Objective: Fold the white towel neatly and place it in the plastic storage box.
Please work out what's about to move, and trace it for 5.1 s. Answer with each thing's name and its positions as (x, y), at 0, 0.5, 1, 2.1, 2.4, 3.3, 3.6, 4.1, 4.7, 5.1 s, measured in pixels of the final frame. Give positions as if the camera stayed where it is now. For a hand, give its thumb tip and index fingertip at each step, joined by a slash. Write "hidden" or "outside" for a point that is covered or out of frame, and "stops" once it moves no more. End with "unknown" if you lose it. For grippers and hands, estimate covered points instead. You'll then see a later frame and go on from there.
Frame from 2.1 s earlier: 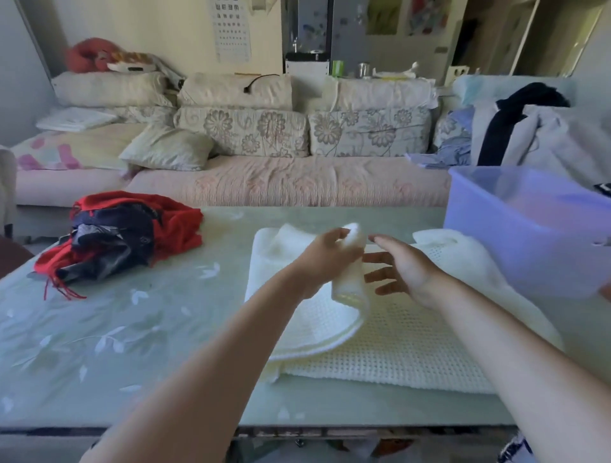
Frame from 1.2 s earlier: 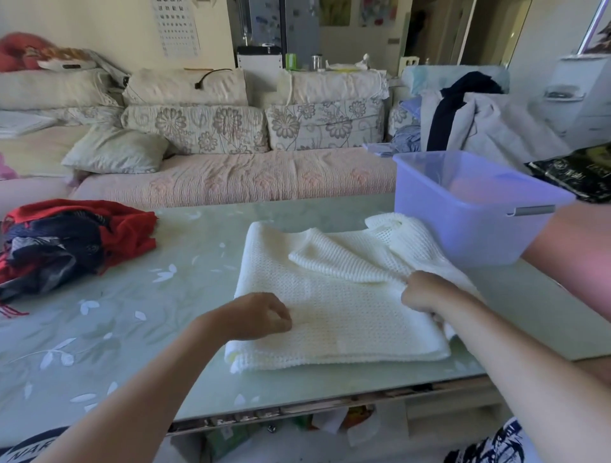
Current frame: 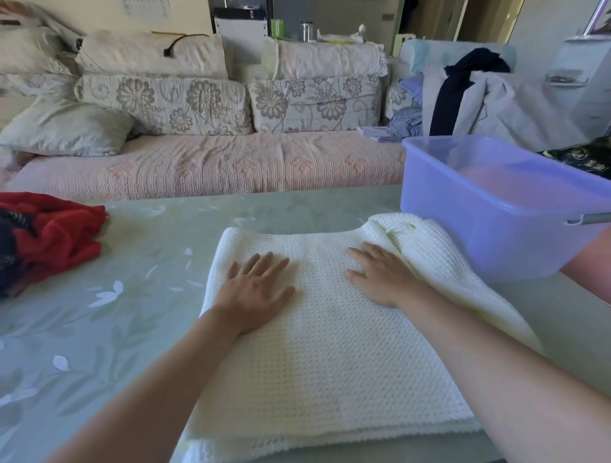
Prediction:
white knitted towel: (348, 334) (348, 334) (343, 321) (241, 330) (224, 321) (224, 321) (238, 314) (244, 315) (252, 320) (217, 331)
left hand: (294, 287)/(287, 257) (218, 287)/(190, 272) (213, 326)/(188, 321) (87, 304)/(83, 275) (209, 304)/(209, 270) (351, 333)/(354, 296) (384, 283)/(387, 256) (379, 258)/(383, 225) (298, 201)/(309, 195) (154, 223)/(129, 220)
right hand: (348, 270)/(349, 248) (307, 277)/(304, 258) (222, 266)/(186, 258) (109, 291)/(110, 264) (253, 287)/(244, 265) (424, 314)/(385, 275) (447, 301)/(439, 285) (464, 299)/(467, 277) (384, 252)/(387, 258) (145, 293)/(136, 293)

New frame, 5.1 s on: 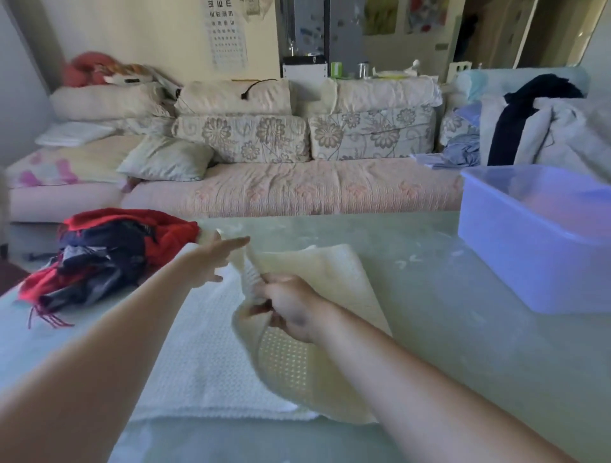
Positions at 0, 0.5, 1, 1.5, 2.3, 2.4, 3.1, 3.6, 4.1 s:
white knitted towel: (272, 339) (279, 318) (283, 326) (302, 334) (297, 333) (298, 335) (296, 320) (295, 312) (299, 315)
left hand: (248, 237)/(226, 234) (228, 321)/(199, 294) (218, 354)/(198, 352) (251, 330)/(264, 296) (145, 305)/(169, 300) (127, 327)/(163, 318) (171, 344)/(184, 336) (166, 367)/(196, 334) (170, 324)/(191, 309)
right hand: (249, 289)/(241, 288) (242, 433)/(230, 344) (318, 329)/(309, 330) (305, 367)/(313, 330) (247, 360)/(267, 357) (230, 416)/(251, 422) (261, 453)/(237, 402) (311, 369)/(289, 328) (311, 387)/(322, 379)

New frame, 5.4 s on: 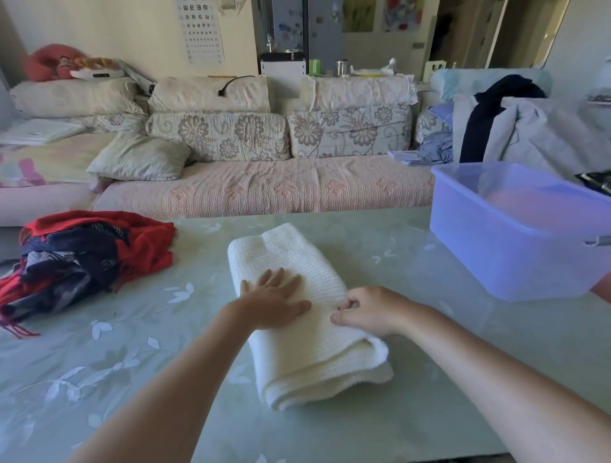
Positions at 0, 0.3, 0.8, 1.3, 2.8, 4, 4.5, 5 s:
white knitted towel: (301, 320) (302, 314) (334, 331) (335, 335) (352, 317) (355, 322) (329, 316) (288, 310)
left hand: (309, 301)/(297, 273) (321, 308)/(304, 279) (324, 298)/(328, 291) (314, 294)/(326, 267) (341, 282)/(334, 296) (369, 308)/(369, 311) (372, 326)/(360, 299) (247, 230)/(264, 230)
right hand: (328, 313)/(342, 313) (315, 336)/(338, 295) (412, 296)/(395, 275) (374, 308)/(377, 290) (398, 310)/(402, 291) (426, 345)/(421, 317) (451, 312)/(430, 296) (281, 285)/(274, 256)

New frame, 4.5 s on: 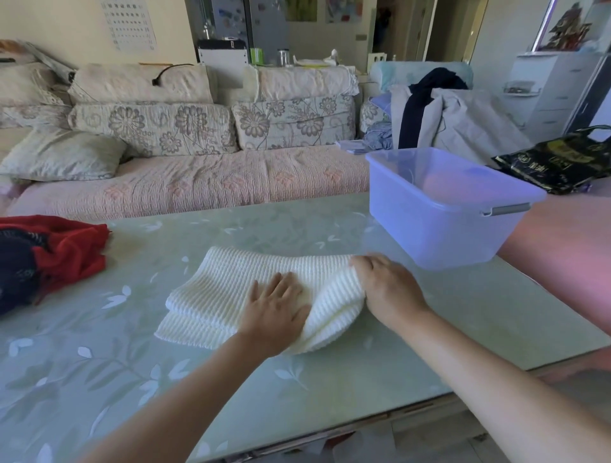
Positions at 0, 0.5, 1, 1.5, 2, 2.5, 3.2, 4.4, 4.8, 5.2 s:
white knitted towel: (267, 301) (201, 298) (185, 295) (195, 298) (187, 298) (173, 322) (207, 313) (152, 374) (385, 248) outside
left hand: (306, 306)/(299, 283) (169, 222)/(194, 222) (164, 281)/(157, 245) (209, 262)/(212, 244) (199, 266)/(193, 251) (193, 287)/(200, 266) (187, 293)/(178, 266) (248, 317)/(236, 251) (325, 273)/(318, 194) (428, 86)/(449, 30)
right hand: (375, 284)/(359, 272) (214, 276)/(205, 248) (220, 260)/(212, 238) (222, 273)/(222, 246) (256, 334)/(218, 278) (210, 282)/(208, 281) (222, 277)/(252, 244) (242, 332)/(255, 248) (379, 242)/(386, 186) (507, 72)/(534, 10)

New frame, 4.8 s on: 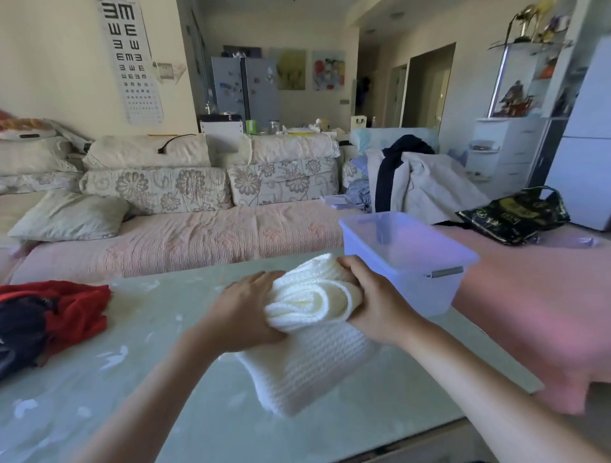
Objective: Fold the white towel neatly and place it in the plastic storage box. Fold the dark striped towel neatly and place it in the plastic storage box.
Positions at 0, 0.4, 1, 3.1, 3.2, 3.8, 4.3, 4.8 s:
white knitted towel: (307, 329) (389, 189) (408, 254) hidden (386, 262) stops
dark striped towel: (19, 332) (19, 332) (19, 332) (19, 332) (19, 332) (19, 332) (19, 332) (7, 342)
left hand: (290, 335)/(287, 273) (367, 189)/(377, 154) (398, 227)/(392, 217) (367, 236)/(366, 222) (369, 232)/(367, 221) (246, 241)/(248, 239) (3, 344)/(10, 327) outside
right hand: (329, 310)/(332, 270) (418, 183)/(428, 148) (420, 222)/(427, 207) unknown

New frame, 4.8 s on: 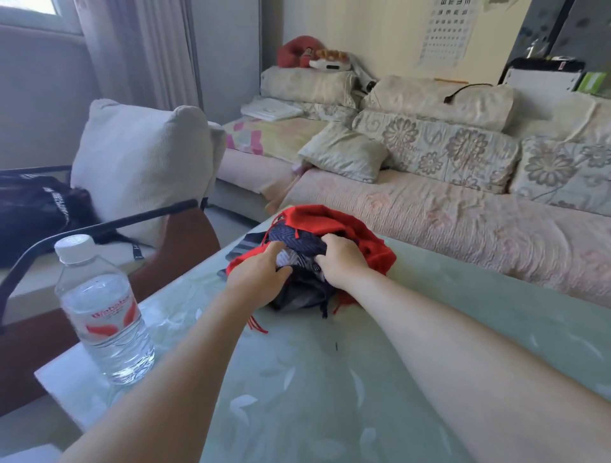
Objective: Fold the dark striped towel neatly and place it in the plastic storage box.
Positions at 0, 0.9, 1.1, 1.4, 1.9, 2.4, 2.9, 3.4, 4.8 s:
dark striped towel: (301, 263) (333, 307) (335, 321) (341, 382) (343, 360) (443, 413) (526, 447) outside outside
red fringed scarf: (358, 241) (366, 263) (372, 271) (365, 268) (342, 244) (346, 254) stops
left hand: (287, 262)/(280, 240) (325, 329)/(338, 342) (329, 348)/(331, 371) (311, 329)/(300, 332) (297, 321)/(310, 300) (415, 419)/(454, 390) (500, 448)/(497, 402) outside outside
right hand: (316, 254)/(322, 239) (376, 312)/(377, 327) (386, 326)/(366, 295) (356, 311)/(341, 280) (364, 294)/(344, 235) (550, 450)/(570, 462) outside outside outside

